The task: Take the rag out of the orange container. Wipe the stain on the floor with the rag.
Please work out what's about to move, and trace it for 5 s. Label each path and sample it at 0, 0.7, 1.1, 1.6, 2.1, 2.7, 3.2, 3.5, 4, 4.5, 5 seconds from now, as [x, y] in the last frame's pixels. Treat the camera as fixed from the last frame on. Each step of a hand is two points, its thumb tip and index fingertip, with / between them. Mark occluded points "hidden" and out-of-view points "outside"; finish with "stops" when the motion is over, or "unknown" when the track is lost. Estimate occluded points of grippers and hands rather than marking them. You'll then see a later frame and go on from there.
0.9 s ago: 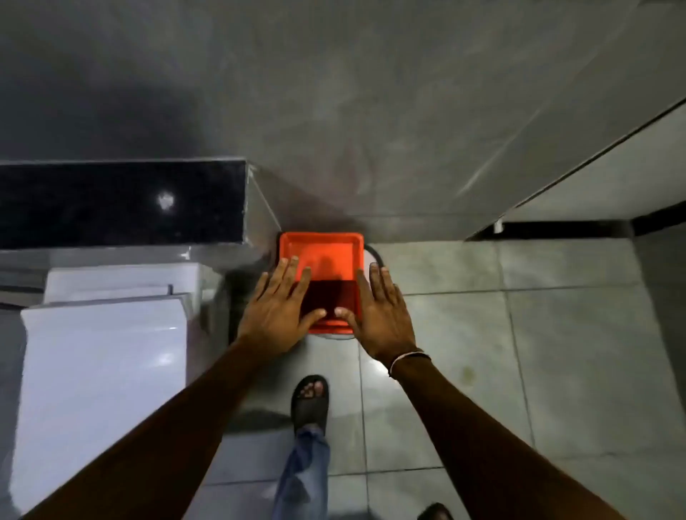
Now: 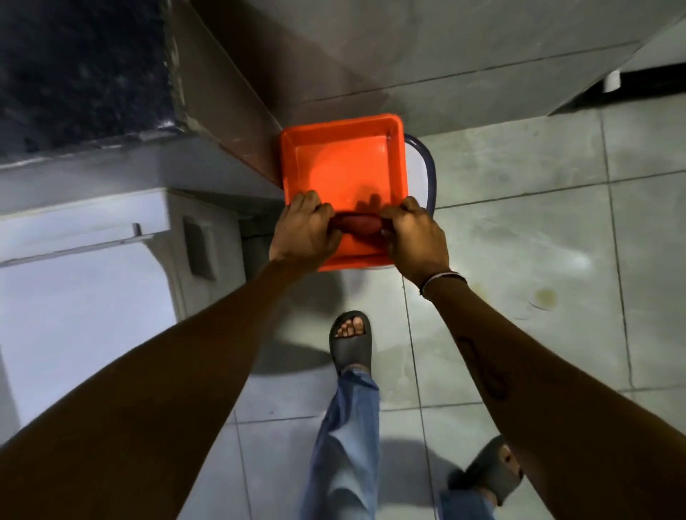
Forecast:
dark red rag: [359, 224] [519, 442] [510, 383] [496, 355] [486, 358] [522, 351] [547, 323] [482, 305] [475, 310] [498, 289] [474, 294]
left hand: [334, 236]/[322, 224] [483, 434]/[486, 406] [485, 379]/[484, 355] [440, 385]/[441, 338] [442, 384]/[443, 337] [452, 367]/[434, 315] [446, 361]/[426, 303] [443, 358]/[423, 298] stops
right hand: [390, 233]/[380, 210] [561, 442]/[557, 430] [544, 383]/[539, 370] [480, 366]/[488, 343] [475, 373]/[479, 351] [512, 362]/[523, 343] [533, 332]/[546, 312] [476, 320]/[479, 299] [472, 328]/[467, 305] [487, 302]/[492, 280] [460, 311]/[464, 287]

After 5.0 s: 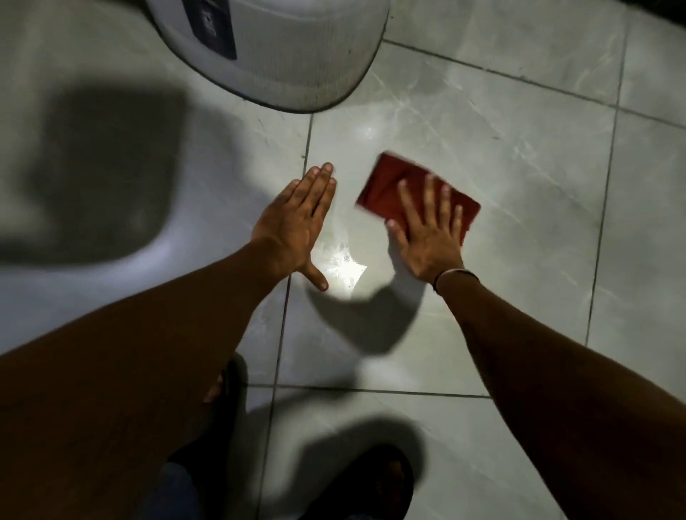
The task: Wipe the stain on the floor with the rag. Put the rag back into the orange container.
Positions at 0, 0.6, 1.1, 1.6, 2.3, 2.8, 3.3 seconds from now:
dark red rag: [419, 199] [458, 250] [528, 263] [575, 240] [482, 129] [428, 251] outside
left hand: [339, 289]/[330, 172] [322, 303]/[319, 197] [375, 263]/[372, 157] [383, 254]/[378, 136] [379, 257]/[372, 140] [416, 233]/[389, 219] outside
right hand: [389, 222]/[406, 185] [412, 259]/[450, 235] [490, 241]/[528, 235] [546, 209]/[570, 218] [435, 142]/[472, 116] [443, 258]/[470, 249] outside

